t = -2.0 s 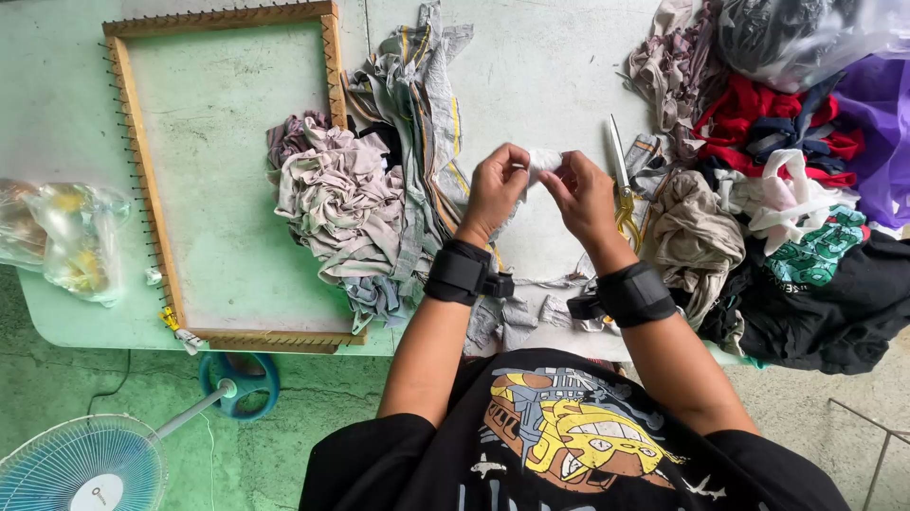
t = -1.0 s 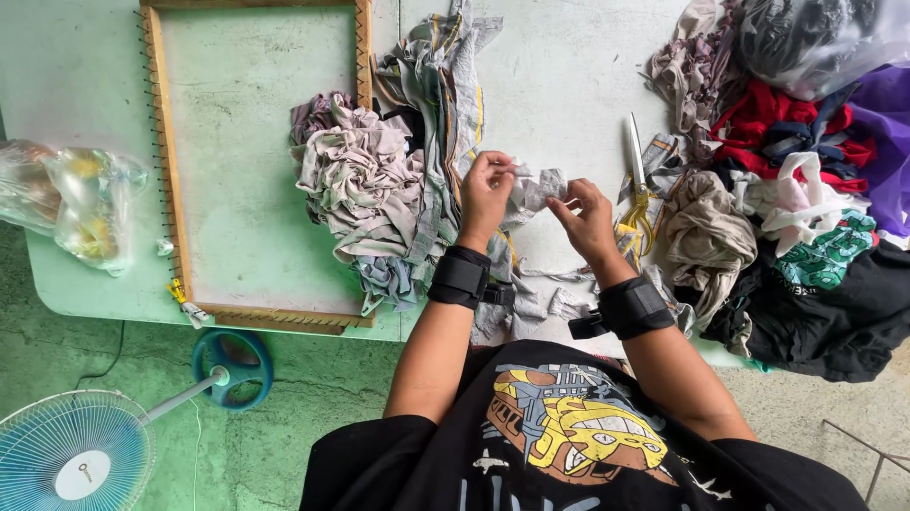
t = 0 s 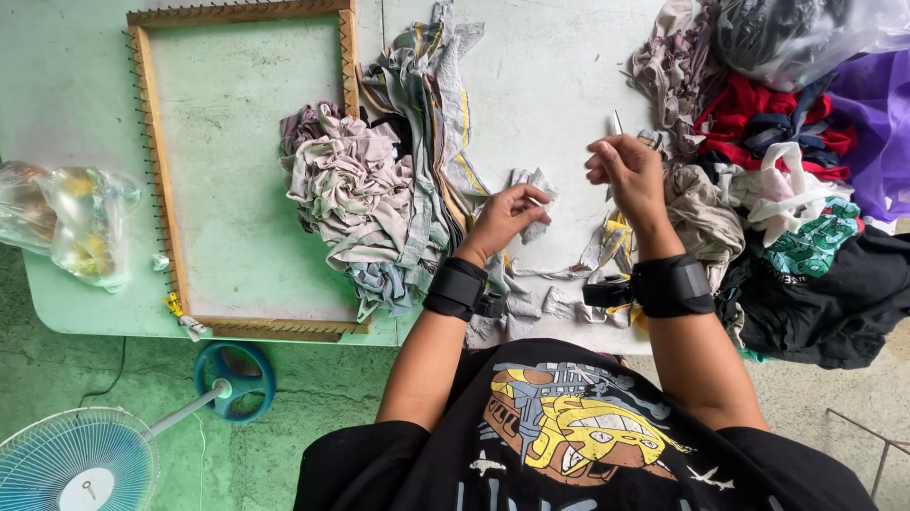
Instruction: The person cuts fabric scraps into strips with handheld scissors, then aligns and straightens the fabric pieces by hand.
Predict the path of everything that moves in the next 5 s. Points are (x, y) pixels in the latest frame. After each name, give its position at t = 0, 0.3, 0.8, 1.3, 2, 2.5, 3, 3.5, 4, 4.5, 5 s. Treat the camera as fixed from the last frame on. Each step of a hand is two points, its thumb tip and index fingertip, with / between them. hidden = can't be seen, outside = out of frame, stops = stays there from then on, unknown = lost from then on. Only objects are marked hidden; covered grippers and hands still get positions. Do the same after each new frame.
gold-handled scissors: (621, 199) (621, 199) (621, 199) (621, 199) (621, 199) (634, 181) (631, 173) (574, 188) (573, 185) (578, 181) (576, 174)
gray fabric strip with yellow trim: (533, 203) (540, 204) (575, 192) (560, 206) (546, 179) (546, 172) (547, 163) (542, 168) (546, 166) (549, 165) (555, 167)
left hand: (544, 212)/(547, 202) (546, 199)/(547, 179) (542, 220)/(541, 214) (535, 221)/(522, 177) (544, 146)/(541, 145) (552, 135)/(553, 133) (550, 123)/(555, 120) (545, 130)/(547, 131) (548, 132)/(546, 136) (550, 132)/(547, 140) (554, 133)/(555, 138)
right hand: (600, 143)/(590, 148) (546, 193)/(550, 205) (633, 155)/(634, 159) (587, 165)/(584, 163) (574, 261)/(566, 256) (611, 232)/(628, 215) (607, 224)/(642, 175) (564, 245)/(574, 194) (563, 237)/(579, 191) (566, 236)/(586, 190) (567, 229)/(587, 185)

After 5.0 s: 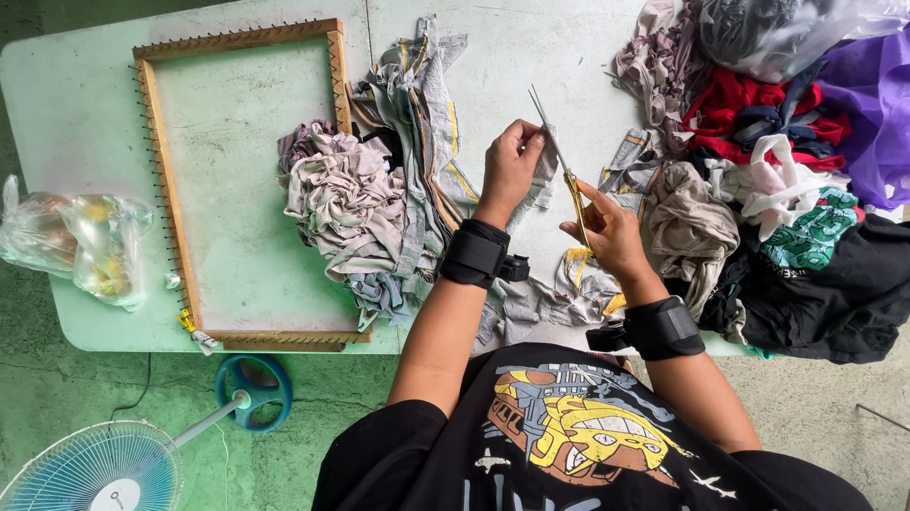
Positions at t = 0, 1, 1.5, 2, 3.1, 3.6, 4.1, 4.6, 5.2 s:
gold-handled scissors: (566, 173) (604, 159) (609, 195) stops
gray fabric strip with yellow trim: (545, 168) (499, 171) (497, 191) (576, 228) (559, 204) (557, 215) (545, 207) (564, 202) (540, 198)
left hand: (541, 134)/(544, 139) (463, 124)/(460, 125) (457, 138)/(458, 140) (575, 251)/(580, 221) (489, 205)/(486, 211) (554, 216)/(541, 225) (523, 197)/(516, 207) (557, 204)/(552, 209) (546, 203)/(537, 150)
right hand: (561, 228)/(578, 183) (609, 213)/(620, 171) (583, 261)/(567, 242) (579, 210)/(582, 208) (640, 206)/(639, 199) (568, 239)/(551, 193) (563, 214)/(562, 195) (565, 210)/(565, 188) (598, 178)/(594, 182)

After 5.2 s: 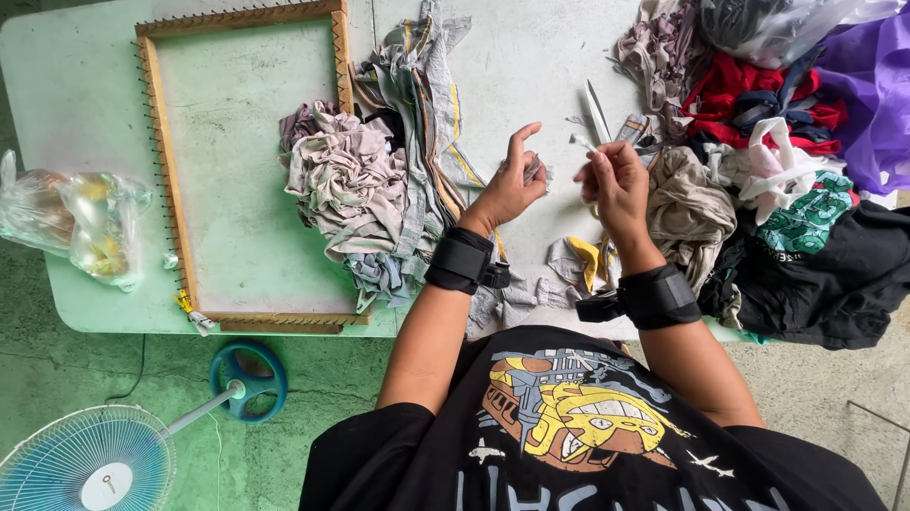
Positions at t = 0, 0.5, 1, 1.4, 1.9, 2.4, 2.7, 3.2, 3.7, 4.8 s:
gray fabric strip with yellow trim: (539, 172) (558, 173) (563, 169) (573, 158) (554, 155) (549, 157) (549, 165) (554, 174) (535, 177) (550, 183)
left hand: (544, 178)/(537, 124) (552, 192)/(564, 171) (566, 169)/(564, 175) (571, 167)/(576, 162) (561, 160)/(563, 158) (553, 163)/(558, 159) (556, 174)/(554, 169) (557, 177)/(555, 170) (542, 166)/(548, 167) (552, 191)/(557, 184)
right hand: (597, 152)/(592, 157) (598, 141)/(596, 141) (605, 141)/(600, 143) (583, 149)/(583, 152) (574, 157)/(574, 153) (567, 163)/(570, 159) (571, 159)/(572, 159) (561, 157)/(558, 169) (552, 188)/(554, 168) (559, 183)/(559, 182)

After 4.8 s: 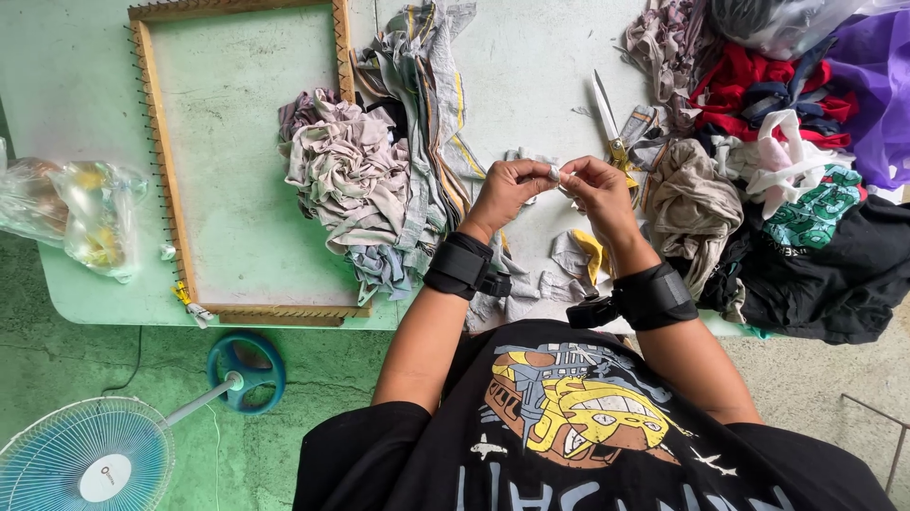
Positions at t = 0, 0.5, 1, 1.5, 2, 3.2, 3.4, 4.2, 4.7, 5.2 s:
left hand: (555, 184)/(560, 177) (552, 194)/(556, 189) (550, 185)/(550, 183) (552, 189)/(550, 186) (553, 187)/(549, 183) (557, 171)/(555, 166) (557, 170)/(553, 165) (551, 173)/(556, 180) (562, 173)/(561, 176) (551, 164)/(547, 166)

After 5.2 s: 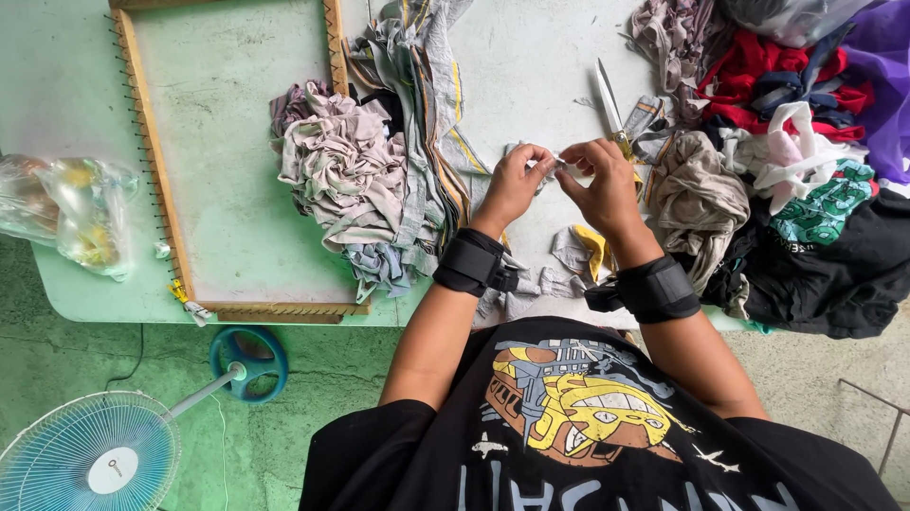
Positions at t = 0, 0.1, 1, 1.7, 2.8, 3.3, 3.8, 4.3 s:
gold-handled scissors: (620, 135) (620, 135) (620, 135) (629, 138) (568, 168) (566, 160) (613, 141) (626, 148)
left hand: (552, 158)/(547, 161) (553, 161)/(549, 163) (541, 170)/(538, 172) (531, 155)/(527, 156) (543, 129)/(539, 132) (547, 129)/(544, 132) (546, 135)/(544, 138) (546, 152)/(544, 153)
right hand: (559, 173)/(566, 157) (561, 171)/(568, 155) (639, 167)/(638, 161) (608, 191)/(613, 188) (573, 217)/(574, 182) (568, 208)/(570, 176) (597, 190)/(625, 154) (613, 197)/(629, 159)

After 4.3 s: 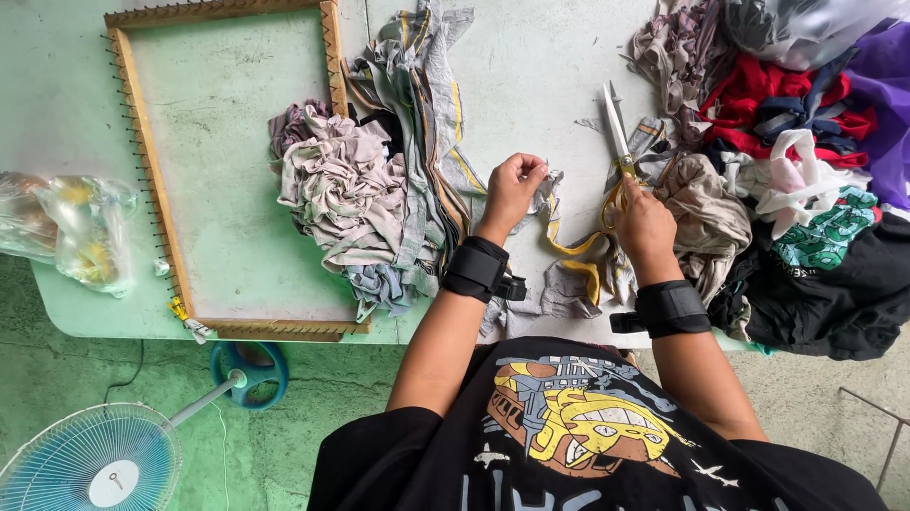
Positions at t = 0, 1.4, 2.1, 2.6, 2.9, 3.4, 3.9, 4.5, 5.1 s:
left hand: (546, 167)/(544, 168) (546, 178)/(549, 167) (548, 175)/(550, 170) (555, 185)/(557, 181) (555, 191)/(561, 181) (553, 193)/(552, 187) (548, 179)/(547, 178) (553, 176)/(548, 174) (548, 179)/(552, 184)
right hand: (613, 211)/(629, 173) (554, 179)/(558, 171) (559, 182)/(565, 181) (563, 178)/(565, 178) (559, 186)/(561, 184) (561, 185)/(562, 182) (556, 182)/(555, 178) (560, 175)/(563, 173) (555, 187)/(554, 174)

